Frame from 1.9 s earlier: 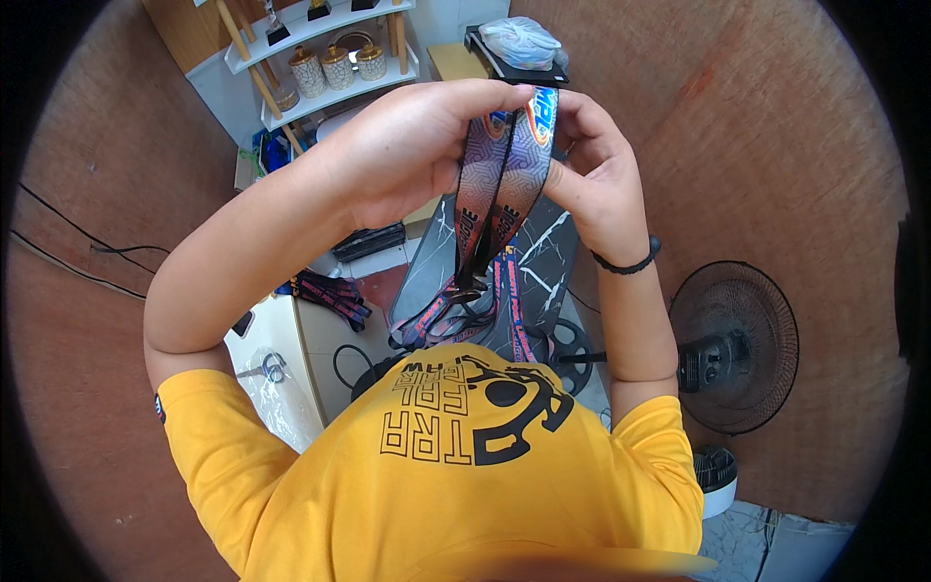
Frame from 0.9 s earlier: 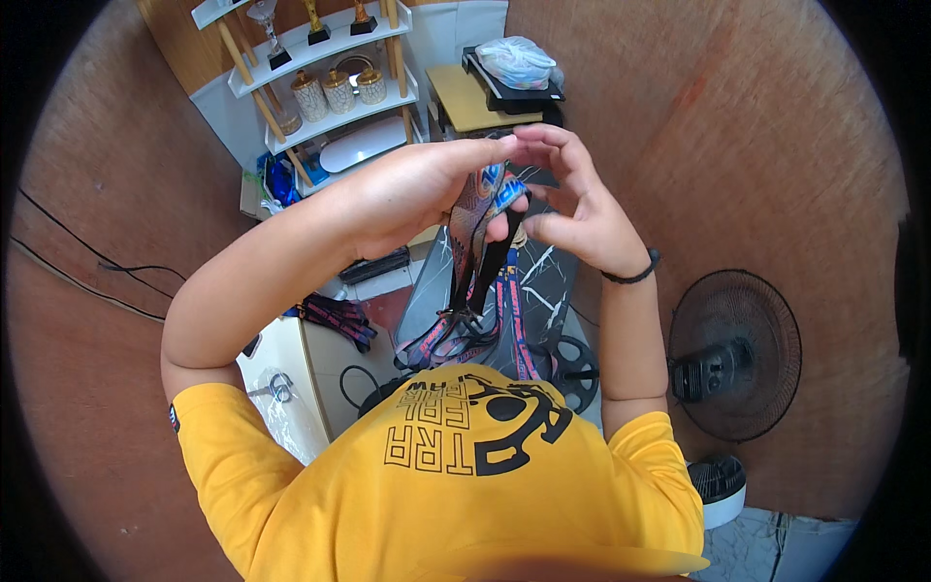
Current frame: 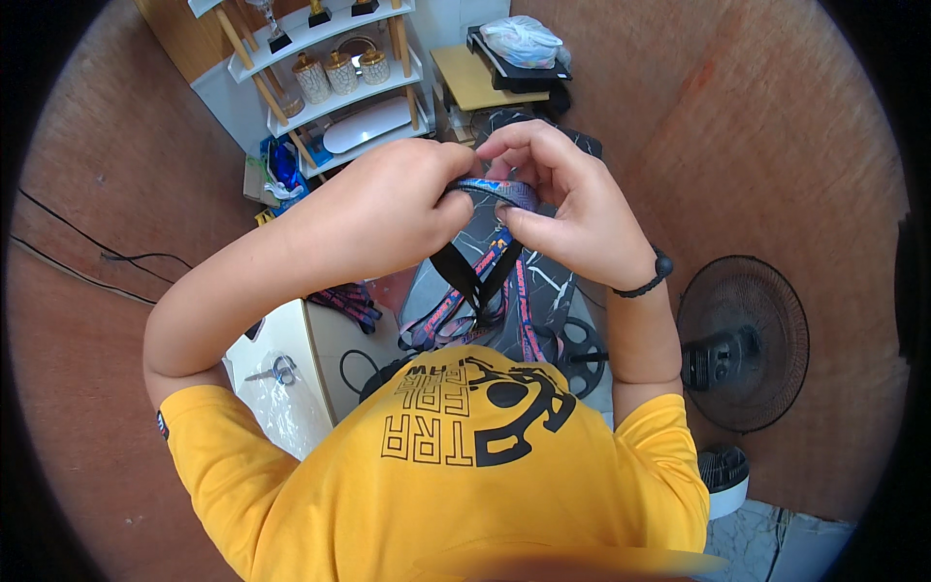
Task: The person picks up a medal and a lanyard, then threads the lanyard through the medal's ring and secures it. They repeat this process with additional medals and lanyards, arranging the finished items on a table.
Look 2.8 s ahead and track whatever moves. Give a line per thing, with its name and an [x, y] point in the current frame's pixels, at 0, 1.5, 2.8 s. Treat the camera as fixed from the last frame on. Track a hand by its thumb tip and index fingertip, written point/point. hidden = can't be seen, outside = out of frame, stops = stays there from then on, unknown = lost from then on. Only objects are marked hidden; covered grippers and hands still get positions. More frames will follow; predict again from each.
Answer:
bunch of medals on printed lanyards: [480, 247] [455, 248] [570, 136]
left hand: [449, 202]/[462, 171] [548, 103]/[549, 112] [521, 275]/[510, 219]
right hand: [515, 214]/[488, 153] [487, 147]/[519, 67] outside

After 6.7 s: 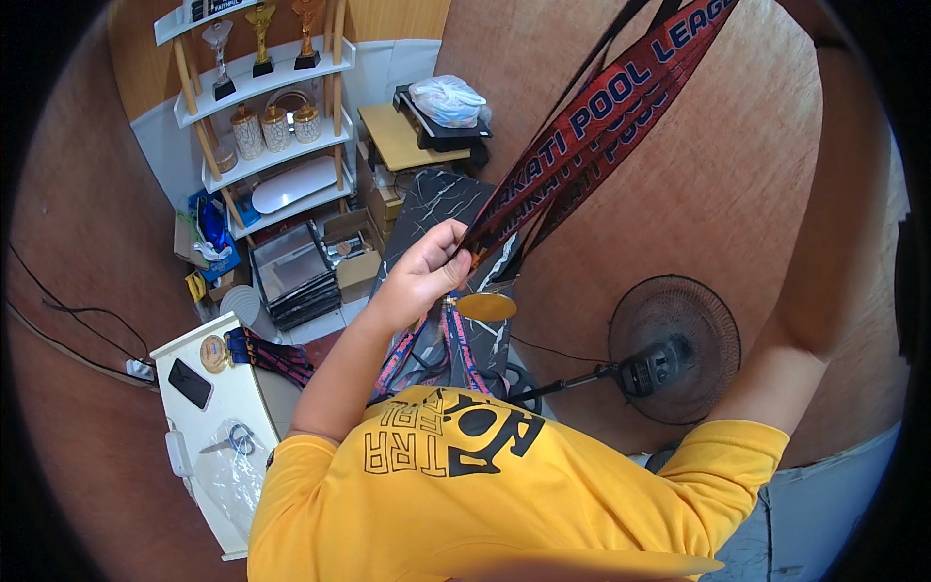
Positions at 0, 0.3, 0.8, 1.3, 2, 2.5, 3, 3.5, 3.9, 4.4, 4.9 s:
bunch of medals on printed lanyards: [589, 131] [584, 135] [590, 143] [576, 143] [543, 179] [520, 234] [532, 247] [444, 246] [371, 275] [387, 268] [422, 241]
medal on printed lanyard: hidden hidden hidden hidden hidden hidden hidden [472, 346] [472, 346] [472, 346] [528, 251]
left hand: [476, 260]/[479, 243] [487, 250]/[496, 216] [524, 272]/[516, 242] [517, 275]/[488, 257] [529, 282]/[512, 256] [526, 134]/[551, 163] [527, 223]/[532, 160] [434, 145]/[429, 114] [319, 143]/[327, 143] [344, 156]/[350, 146] [394, 154]/[404, 147]

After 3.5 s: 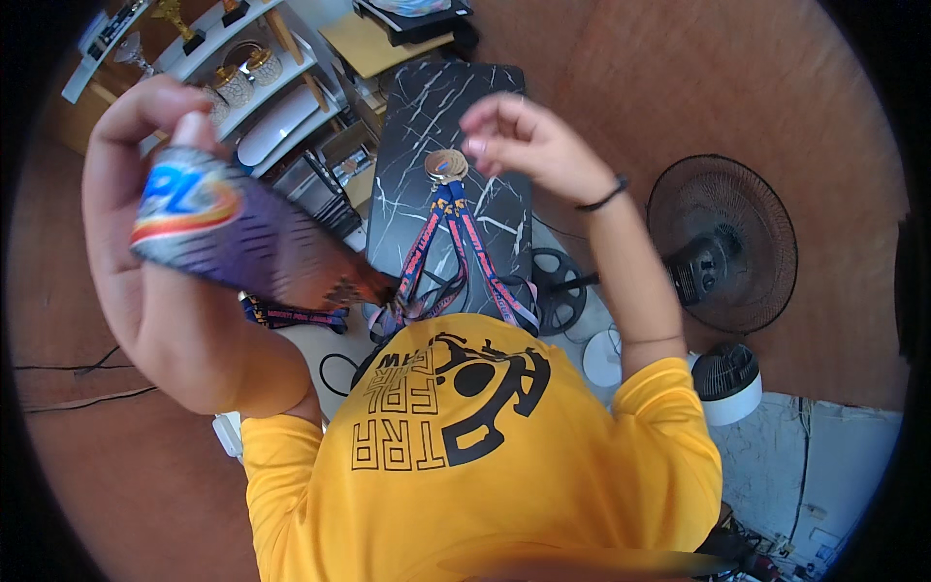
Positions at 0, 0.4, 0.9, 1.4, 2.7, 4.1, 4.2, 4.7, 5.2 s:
bunch of medals on printed lanyards: [276, 247] [249, 283] [266, 267] [280, 227] [333, 162] [375, 146] [371, 136] [373, 139] [347, 154]
medal on printed lanyard: [483, 255] [483, 255] [485, 255] [500, 154] [555, 128] [445, 121] [442, 106] [454, 110] [469, 124]
left hand: [178, 130]/[180, 78] [106, 204]/[119, 189] [142, 187]/[148, 165] [184, 146]/[204, 121] [281, 20]/[312, 4] outside outside outside outside
right hand: [483, 150]/[473, 133] [511, 318]/[519, 305] [511, 309]/[517, 299] [553, 167]/[538, 119] [688, 74]/outside outside outside outside outside

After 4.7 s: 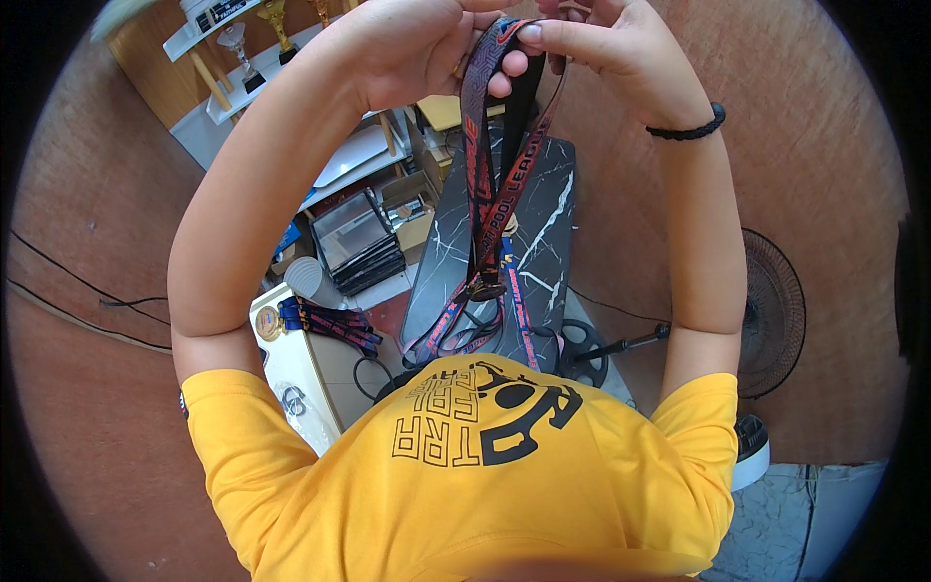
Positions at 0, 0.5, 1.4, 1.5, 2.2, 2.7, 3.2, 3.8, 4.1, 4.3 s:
bunch of medals on printed lanyards: [480, 160] [465, 163] [457, 163] [459, 164] [474, 170] [489, 181] [487, 157] [475, 164] stops
left hand: outside/[539, 29] outside/[521, 29] [487, 5]/[501, 55] [488, 4]/[506, 57] [532, 31]/[523, 81] [553, 63]/[534, 84] [504, 20]/[512, 44] [507, 14]/[524, 44] [498, 10]/[518, 38] [496, 13]/[518, 35]
right hand: [533, 26]/outside [541, 66]/[560, 20] [506, 163]/[516, 152] [495, 175]/[504, 164] [545, 63]/[541, 46] [532, 177]/[535, 168] [499, 266]/[507, 259] [484, 286]/[493, 271] [477, 289]/[491, 269] [482, 279]/[495, 259]

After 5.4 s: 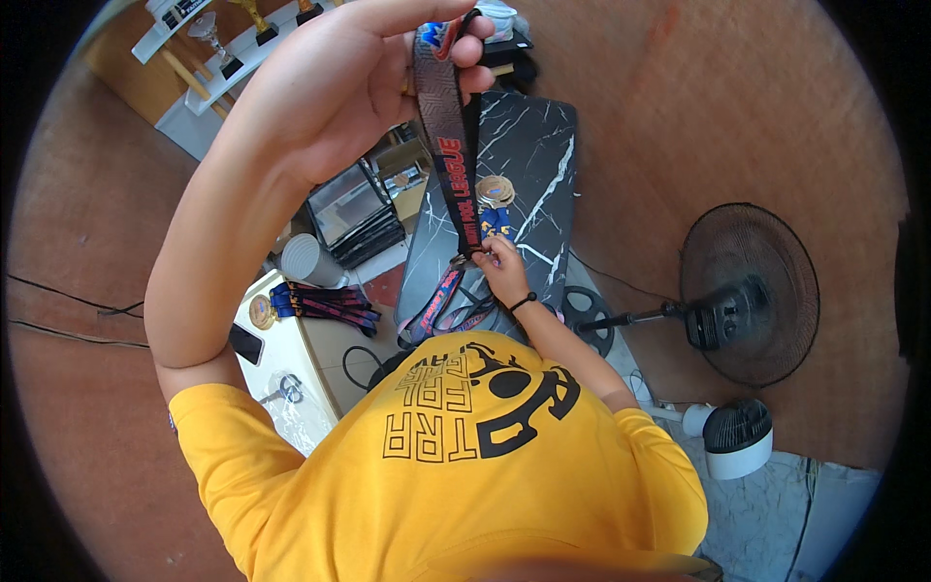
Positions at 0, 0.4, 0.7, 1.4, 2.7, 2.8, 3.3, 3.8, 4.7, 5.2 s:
bunch of medals on printed lanyards: [454, 157] [417, 168] [389, 181] [377, 190] [362, 173] [363, 170] [383, 175] [417, 234] [413, 164] [405, 166]
medal on printed lanyard: [510, 285] [510, 285] [510, 285] [516, 274] [545, 107] [554, 114] [483, 160] [437, 155] [396, 161] [398, 159]
left hand: outside/[478, 29] [364, 2]/[418, 32] [307, 37]/[369, 58] [305, 69]/[361, 88] [325, 35]/[369, 56] [326, 27]/[374, 53] [351, 7]/[418, 43] [393, 30]/[462, 58] outside/[413, 13] outside/[414, 16]
right hand: [474, 256]/[480, 249] [536, 283]/[543, 274] [530, 327]/[542, 314] [545, 362]/[548, 351] [576, 14]/outside outside [419, 153]/outside [381, 171]/outside [442, 287]/[461, 260] [430, 254]/[438, 247]

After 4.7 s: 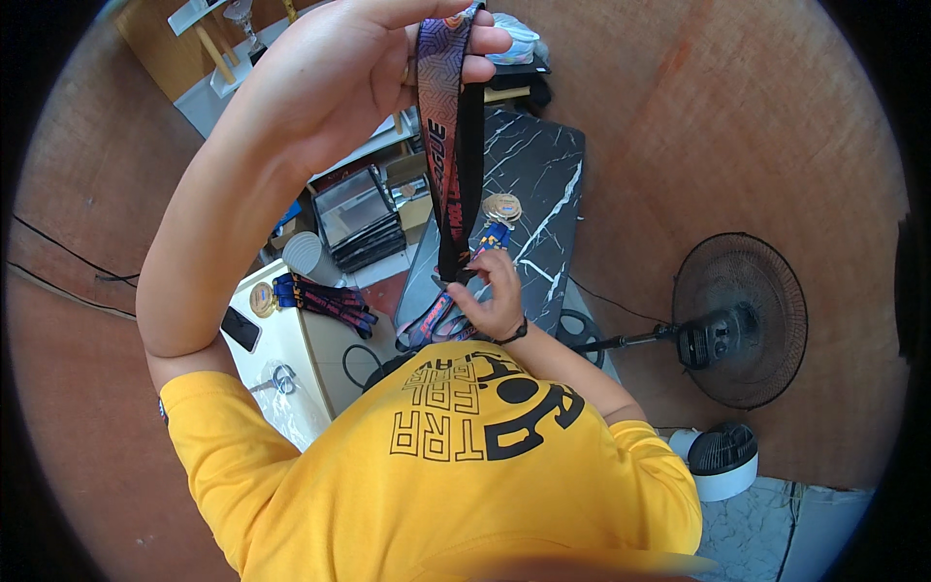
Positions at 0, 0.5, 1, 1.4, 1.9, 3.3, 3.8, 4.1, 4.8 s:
bunch of medals on printed lanyards: [451, 160] [443, 161] [455, 181] [435, 178] [447, 178] [433, 187] [436, 182] [421, 179] [386, 203]
medal on printed lanyard: [441, 153] [437, 153] [502, 180] [561, 169] [528, 168] [500, 156] hidden hidden hidden
left hand: outside/[482, 25] outside/[481, 28] [442, 6]/[488, 39] [426, 17]/[469, 55] [432, 2]/[491, 41] [455, 1]/[476, 55] outside/[455, 35] outside/[463, 30] [325, 24]/[399, 58]
right hand: [453, 286]/[475, 262] [447, 252]/[454, 247] [514, 113]/[469, 101] [599, 28]/[584, 23] [542, 43]/[492, 16] [500, 226]/[494, 172] [473, 297]/[485, 255] [465, 311]/[474, 285] [470, 309]/[473, 298]

